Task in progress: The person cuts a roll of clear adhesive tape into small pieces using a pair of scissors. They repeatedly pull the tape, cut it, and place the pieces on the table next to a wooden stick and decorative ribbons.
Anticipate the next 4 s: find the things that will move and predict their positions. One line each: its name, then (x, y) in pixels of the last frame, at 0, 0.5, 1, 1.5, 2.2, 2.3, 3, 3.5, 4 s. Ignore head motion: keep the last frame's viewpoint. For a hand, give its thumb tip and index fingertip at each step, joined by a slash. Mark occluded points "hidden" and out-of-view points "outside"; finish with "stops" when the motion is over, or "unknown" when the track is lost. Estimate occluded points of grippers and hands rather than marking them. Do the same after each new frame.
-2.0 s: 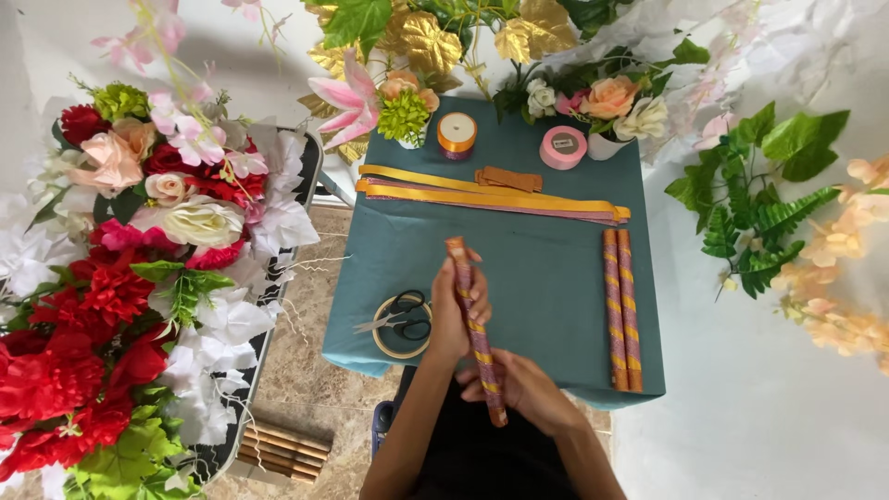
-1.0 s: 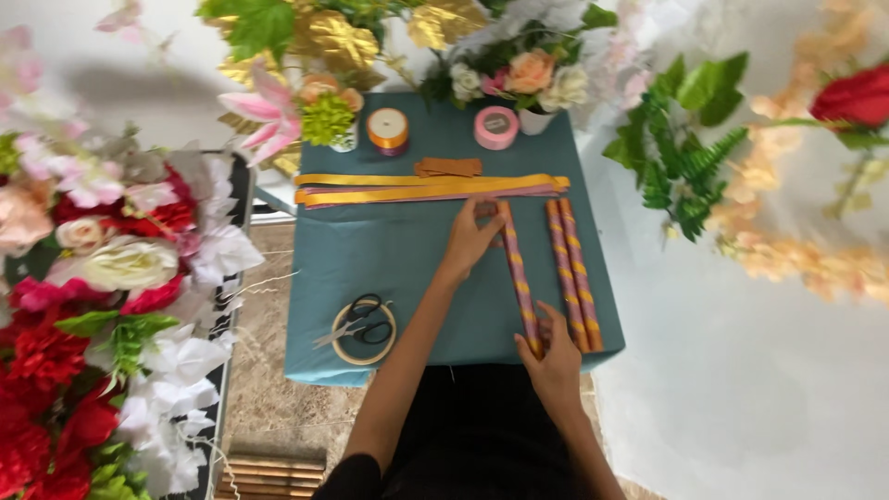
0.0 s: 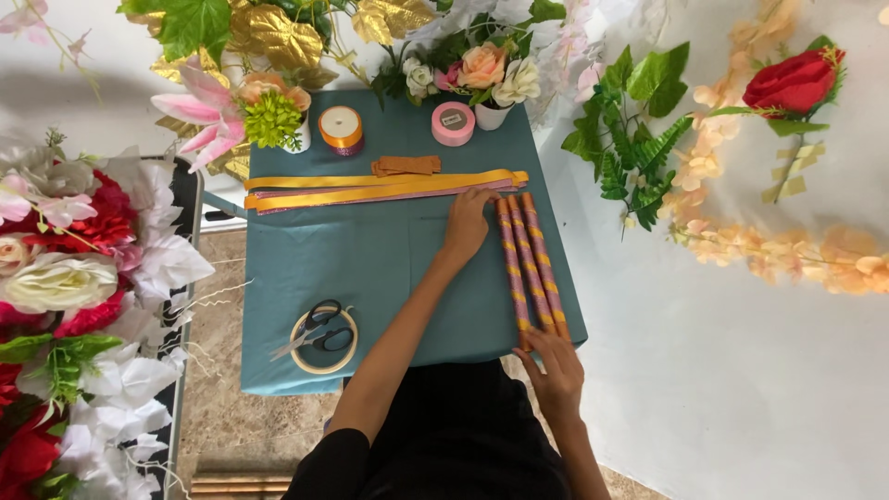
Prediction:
purple and yellow ribbon-wrapped stick: (514, 272) (512, 275) (512, 274) (513, 274) (518, 273) (518, 272) (518, 270) (518, 269) (533, 272)
purple and yellow ribbon-wrapped stick: (545, 267) (566, 263) (546, 265) (546, 266) (544, 268) (544, 269) (542, 266) (544, 266) (560, 268)
left hand: (475, 215)/(499, 198) (494, 223)/(494, 197) (517, 288)/(503, 251) (528, 307)/(506, 265) (525, 306)/(510, 268) (523, 310)/(511, 270) (525, 286)/(502, 244) (524, 282)/(507, 249) (482, 430)/(472, 410)
right hand: (514, 348)/(527, 337) (575, 314)/(591, 290) (553, 303)/(551, 283) (553, 294)/(557, 286) (550, 293)/(555, 289) (556, 291)/(556, 287) (545, 291)/(553, 283) (546, 290)/(555, 281) (479, 419)/(472, 412)

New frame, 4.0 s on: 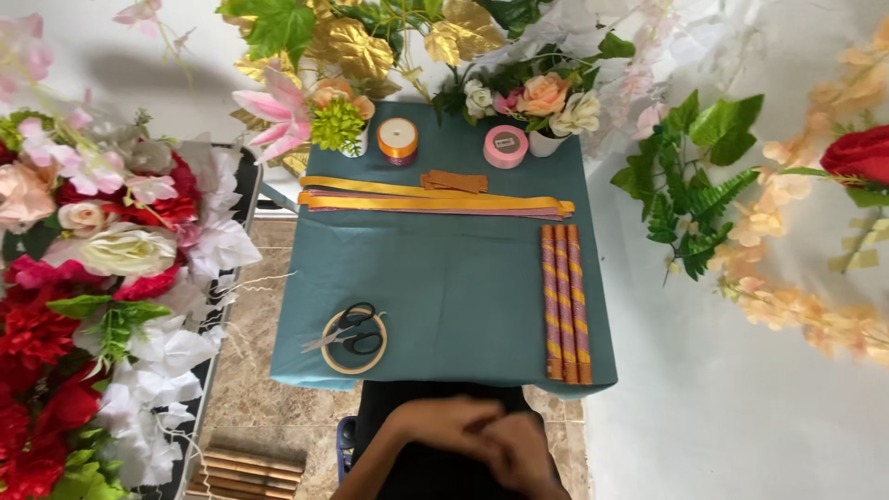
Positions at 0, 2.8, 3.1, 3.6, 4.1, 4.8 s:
plain wooden stick: hidden (234, 439) outside (379, 496) (454, 313) (453, 320)
left hand: (492, 459)/(484, 436) (280, 432)/(271, 424) (296, 450)/(288, 446) (349, 371)/(371, 391) (461, 437)/(468, 437) (358, 378)/(329, 359)
right hand: (489, 446)/(483, 437) (442, 435)/(427, 447) outside/(354, 487) outside/(420, 499) (450, 325)/(471, 346) (391, 340)/(389, 319)

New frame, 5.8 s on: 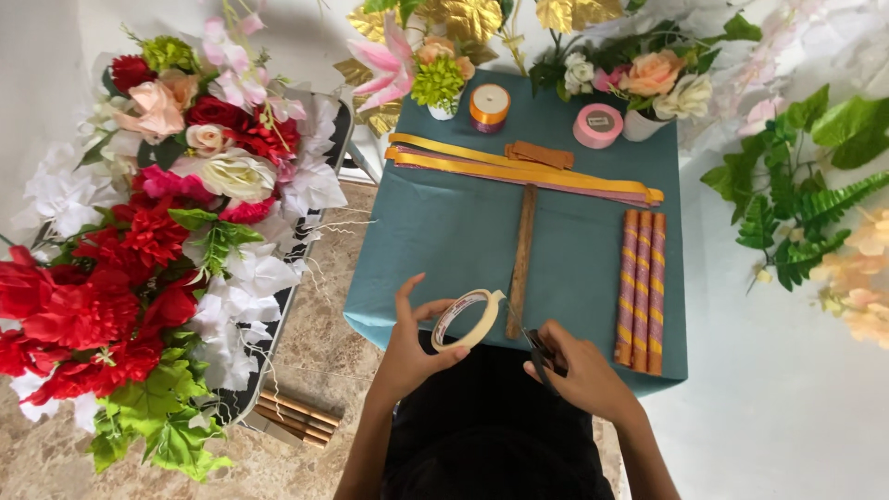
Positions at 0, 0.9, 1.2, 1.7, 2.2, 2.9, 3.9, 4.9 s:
black-handled scissors: (539, 351) (535, 347) (534, 344) (557, 327) (528, 357) (520, 371) (517, 391) (381, 343)
roll of clear adhesive tape: (465, 322) (468, 334) (467, 337) (436, 289) stops
small piece of tape: hidden hidden (505, 308) (534, 294) (490, 335) (479, 358) (435, 324) hidden
left hand: (469, 349)/(425, 275) (472, 372)/(428, 287) (469, 373)/(427, 287) (459, 315)/(402, 263) (472, 328)/(475, 325) (479, 356)/(476, 357) (414, 312)/(432, 327) (253, 376)/(256, 355)
right hand: (522, 364)/(547, 361) (521, 360)/(542, 365) (527, 362)/(547, 367) (557, 350)/(568, 350) (536, 374)/(543, 359) (533, 387)/(539, 370) (474, 409)/(485, 404) (344, 366)/(332, 350)

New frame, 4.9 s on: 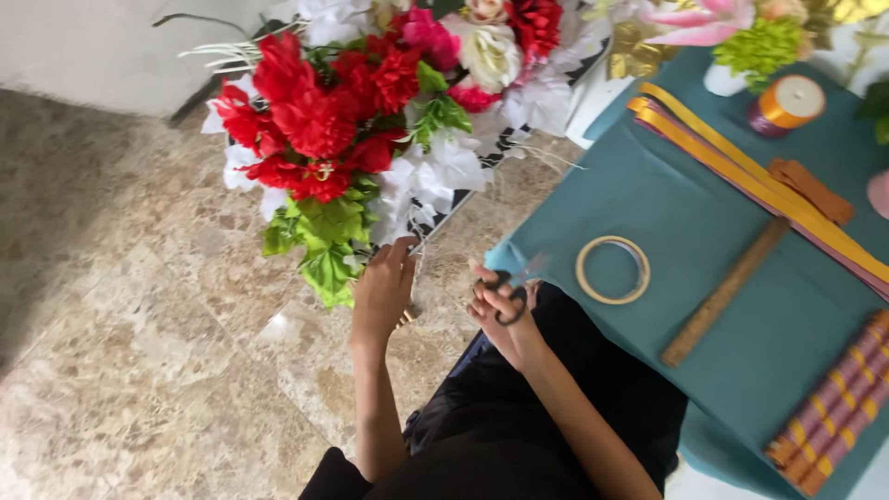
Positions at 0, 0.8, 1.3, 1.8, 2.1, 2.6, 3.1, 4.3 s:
black-handled scissors: (510, 289) (472, 243) (530, 327) (656, 403) (679, 417) (731, 382) (743, 398) (759, 467)
roll of clear adhesive tape: (613, 269) (613, 269) (613, 269) (619, 271) (641, 317) (642, 336) (639, 352) (648, 356)
left hand: (410, 259)/(418, 242) (422, 251)/(435, 232) (525, 279)/(500, 223) (616, 308)/(603, 233) (612, 332)/(634, 275) (613, 351)/(634, 307) (612, 381)/(604, 355) (616, 393)/(602, 353)
right hand: (480, 294)/(475, 273) (446, 249)/(441, 235) (518, 329)/(498, 333) (634, 407)/(644, 419) (657, 416)/(669, 421) (680, 377)/(687, 361) (675, 361)/(681, 357) (723, 426)/(726, 437)

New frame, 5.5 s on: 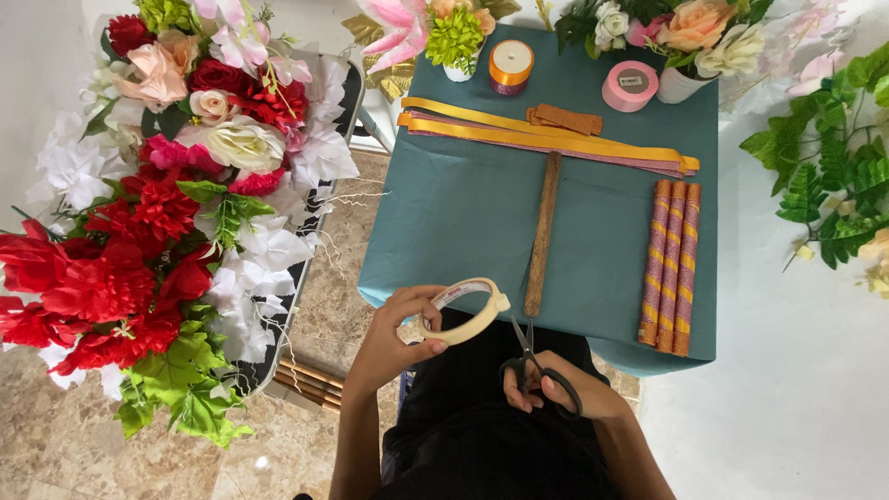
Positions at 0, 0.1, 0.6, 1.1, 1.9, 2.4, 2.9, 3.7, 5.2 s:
black-handled scissors: (531, 360) (529, 364) (524, 355) (519, 354) (515, 353) (508, 363) (513, 340) (582, 303) (372, 324)
roll of clear adhesive tape: (458, 312) (461, 315) (459, 315) (460, 315) (457, 312) (428, 263) (430, 251) stops
small piece of tape: hidden hidden hidden hidden (502, 308) (489, 336) (481, 316) (474, 321) (324, 321)
left hand: (452, 346)/(435, 335) (453, 346)/(438, 337) (451, 346)/(436, 337) (453, 348)/(435, 336) (450, 345)/(433, 334) (439, 292)/(417, 281) (476, 313)/(475, 315) (475, 313)/(478, 327) (232, 353)/(246, 331)
right hand: (543, 381)/(519, 408) (546, 387)/(533, 418) (519, 375)/(524, 399) (504, 367)/(523, 391) (500, 369)/(526, 399) (483, 383)/(509, 396) (494, 354)/(543, 368) (558, 311)/(577, 333) (353, 333)/(332, 321)

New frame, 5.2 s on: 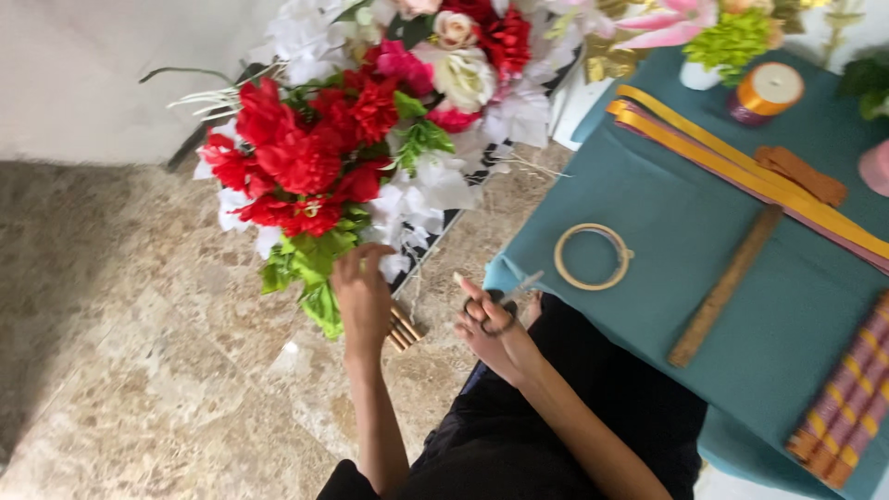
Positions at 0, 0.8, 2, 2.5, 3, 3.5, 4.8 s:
black-handled scissors: (501, 301) (472, 265) (478, 322) (657, 399) (690, 413) (691, 414) (667, 403)
roll of clear adhesive tape: (592, 257) (592, 257) (592, 257) (591, 258) (629, 329) (636, 339) (631, 341)
left hand: (375, 271)/(394, 257) (405, 270)/(429, 244) (422, 261)/(436, 226) (604, 292)/(583, 228) (612, 353)/(629, 276) (620, 363)/(637, 283) (612, 359)/(634, 284)
right hand: (482, 302)/(463, 281) (444, 259)/(443, 245) (460, 304)/(452, 315) (637, 386)/(624, 411) (716, 450)/(655, 459) (716, 450)/(658, 463) (669, 426)/(655, 452)

